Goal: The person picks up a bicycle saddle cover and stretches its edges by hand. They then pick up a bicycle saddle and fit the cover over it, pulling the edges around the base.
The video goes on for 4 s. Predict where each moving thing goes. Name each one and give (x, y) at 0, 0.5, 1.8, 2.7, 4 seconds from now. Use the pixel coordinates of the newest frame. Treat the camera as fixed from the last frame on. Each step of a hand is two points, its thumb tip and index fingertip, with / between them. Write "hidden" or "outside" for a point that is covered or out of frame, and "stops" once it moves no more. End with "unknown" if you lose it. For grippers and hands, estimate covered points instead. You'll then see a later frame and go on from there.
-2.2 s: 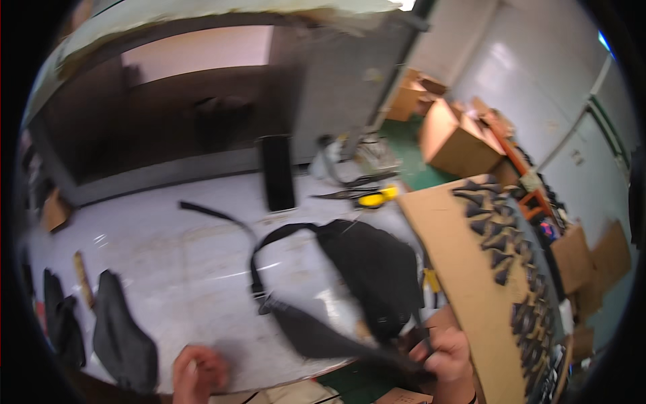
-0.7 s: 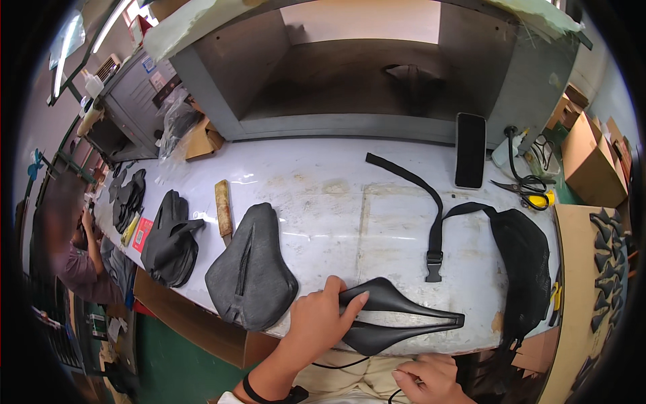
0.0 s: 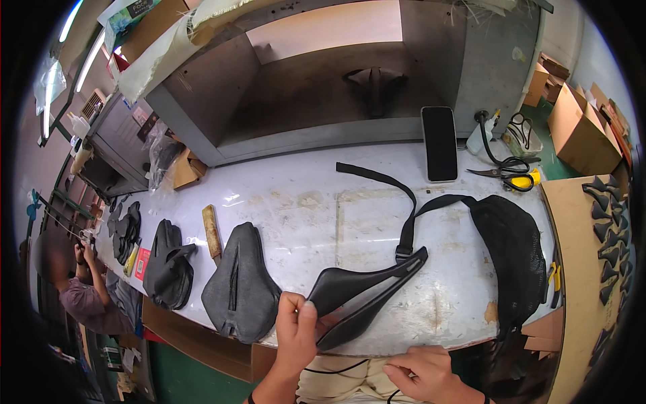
black bicycle saddle with center cutout: (361, 296) (355, 281) (357, 321) (352, 316) (352, 316)
black bicycle saddle cover: (239, 286) (239, 286) (239, 286) (238, 284) (241, 369)
left hand: (310, 304)/(310, 310) (295, 308)/(323, 305) (315, 312)/(300, 310) (261, 329)/(253, 326) (193, 335)/(213, 337)
right hand: (391, 363)/(398, 361) (366, 359)/(379, 336) (453, 360)/(459, 359) (355, 380)/(364, 377) (298, 390)/(290, 373)

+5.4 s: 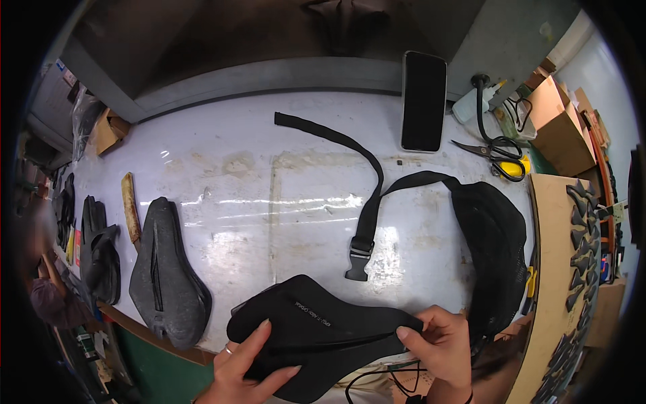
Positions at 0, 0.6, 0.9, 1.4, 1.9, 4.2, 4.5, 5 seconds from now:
black bicycle saddle with center cutout: hidden hidden hidden hidden hidden (368, 381) (411, 387) (442, 393)
black bicycle saddle cover: (313, 338) (304, 334) (303, 333) (298, 334) (293, 334) outside outside outside
left hand: (291, 366)/(268, 322) (282, 365)/(263, 320) (281, 365)/(264, 321) (280, 366)/(262, 323) (282, 366)/(261, 322) (250, 366)/(260, 360) (294, 379)/(305, 376) outside/(323, 399)
right hand: (402, 332)/(409, 329) (394, 331)/(400, 329) (394, 333)/(400, 331) (390, 331)/(399, 328) (385, 330)/(394, 331) (385, 356)/(384, 323) (386, 396)/(384, 388) (366, 391)/(360, 383)

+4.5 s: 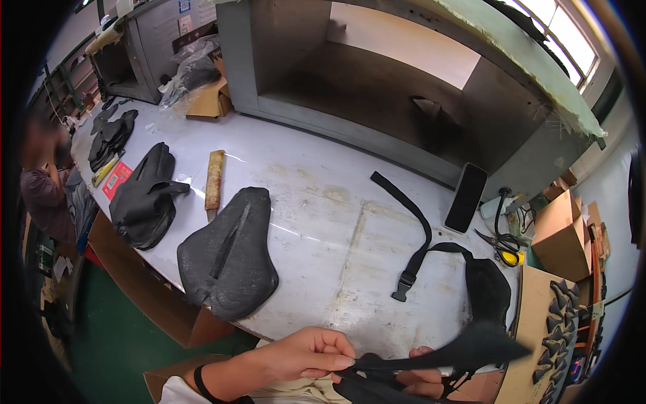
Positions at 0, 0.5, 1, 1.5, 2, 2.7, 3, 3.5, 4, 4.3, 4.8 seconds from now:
black bicycle saddle with center cutout: (434, 372) (451, 384) (449, 388) (440, 383) (437, 371) (435, 369) (432, 363) (388, 363) (396, 364) (393, 361) (367, 376)
black bicycle saddle cover: (404, 389) (421, 403) (435, 401) (431, 395) (435, 387) (435, 380) (438, 372) (400, 366) (408, 364) (404, 365) (371, 391)
left hand: (347, 359)/(353, 360) (359, 380)/(366, 379) (362, 382)/(367, 383) (357, 386)/(354, 385) (367, 388)/(389, 371) (359, 388)/(379, 375) (364, 395)/(384, 377) (373, 349)/(353, 298) (372, 349)/(368, 313) (372, 358)/(363, 315) (359, 366)/(371, 330)
right hand: (405, 389)/(408, 379) (378, 393)/(378, 382) (367, 397)/(388, 389) (371, 392)/(377, 390) (365, 392)/(353, 396) (388, 384)/(369, 368) (371, 385)/(345, 395) (373, 359)/(359, 361) (370, 358)/(357, 360) (371, 361)/(359, 361) (388, 374)/(389, 368)

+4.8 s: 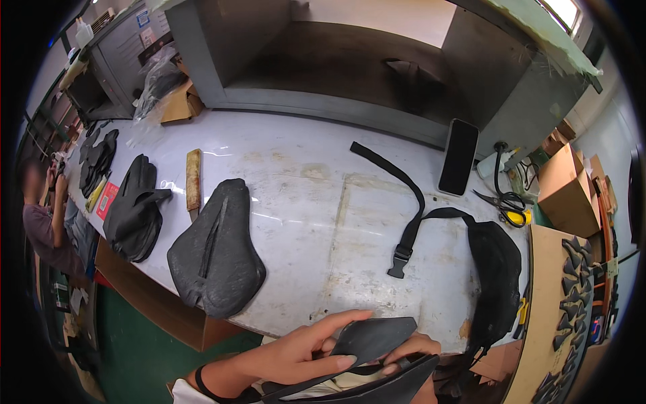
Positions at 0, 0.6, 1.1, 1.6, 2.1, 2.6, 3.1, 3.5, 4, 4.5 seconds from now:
black bicycle saddle with center cutout: (363, 366) (362, 372) (359, 374) (356, 376) (362, 390) (365, 391) (379, 368) (372, 330) (379, 345) (372, 369)
black bicycle saddle cover: (368, 382) (381, 392) (379, 394) (349, 399) (363, 394) (377, 390) (391, 384) (394, 347) (390, 349) (385, 373)
left hand: (352, 356)/(363, 314) (343, 365)/(363, 322) (341, 370)/(363, 325) (358, 386)/(380, 326) (352, 391)/(376, 360) (361, 397)/(377, 369) (361, 371)/(370, 322) (351, 339)/(310, 259) (308, 346)/(301, 329) (328, 364)/(337, 315)
right hand: (386, 363)/(387, 355) (375, 371)/(388, 366) (374, 375)/(390, 367) (361, 385)/(366, 378) (376, 399)/(387, 391) (382, 393)/(388, 371) (364, 368)/(415, 318) (427, 355)/(408, 354) (415, 351)/(403, 346) (401, 337)/(389, 333)

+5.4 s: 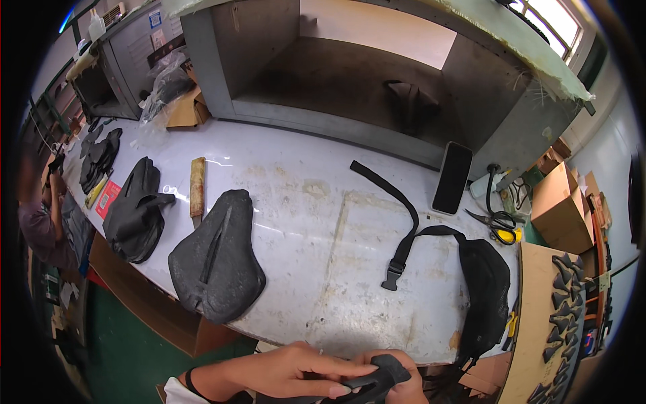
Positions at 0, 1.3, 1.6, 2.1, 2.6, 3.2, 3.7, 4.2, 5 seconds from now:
black bicycle saddle with center cutout: (348, 392) (360, 395) (368, 389) (367, 390) (375, 392) (388, 371) (387, 372) (386, 377) (376, 354)
black bicycle saddle cover: (363, 389) (372, 391) (374, 392) (374, 393) (376, 395) (389, 378) (385, 380) (383, 385) (367, 365)
left hand: (342, 388)/(373, 360) (358, 394)/(382, 367) (350, 387)/(373, 353) (351, 386)/(374, 366) (351, 392)/(372, 374) (350, 395)/(372, 357) (355, 388)/(373, 356) (353, 395)/(376, 365) (341, 369)/(347, 328)
right hand: (389, 366)/(362, 372) (370, 366)/(374, 370) (364, 385)/(367, 375) (364, 391)/(366, 372) (388, 374)/(370, 374) (366, 389)/(350, 381) (368, 390)/(348, 385) (367, 384)/(343, 381) (355, 385)/(338, 347)

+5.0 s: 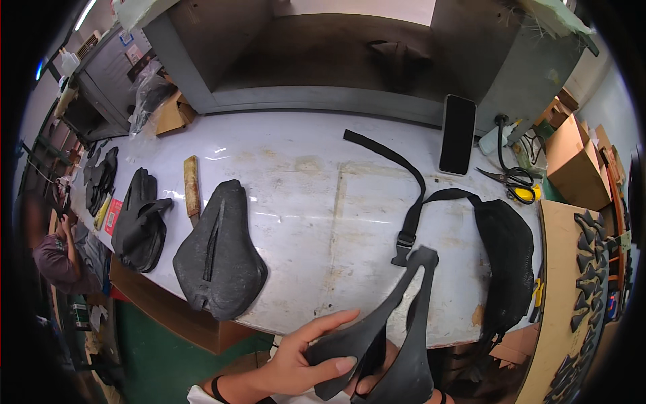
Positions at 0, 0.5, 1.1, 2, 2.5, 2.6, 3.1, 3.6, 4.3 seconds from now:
black bicycle saddle with center cutout: (388, 341) (383, 339) (387, 341) (349, 287) (336, 276) (337, 277) (337, 285) (372, 305) (312, 320)
black bicycle saddle cover: (378, 353) (373, 351) (380, 348) (351, 280) (338, 270) (339, 272) (344, 280) (381, 308) (317, 320)
left hand: (348, 360)/(353, 314) (350, 355)/(353, 315) (359, 362)/(362, 320) (328, 328)/(276, 279) (325, 308)/(289, 261) (329, 313)/(299, 265) (333, 322)/(309, 275) (343, 343)/(312, 306) (344, 360)/(348, 306)
right hand: (363, 378)/(349, 334) (344, 386)/(348, 327) (353, 373)/(374, 299) (367, 351)/(362, 390) (383, 392)/(384, 337) outside/(357, 325) (434, 349)/(426, 309) (389, 374)/(397, 366) (352, 333)/(362, 333)

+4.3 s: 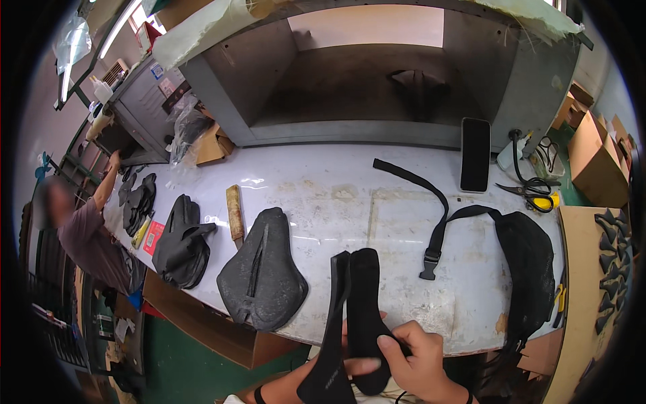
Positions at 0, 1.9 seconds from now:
black bicycle saddle with center cutout: (348, 328) (369, 340)
black bicycle saddle cover: (353, 328) (365, 344)
left hand: (376, 363)/(381, 317) (384, 371)/(403, 360)

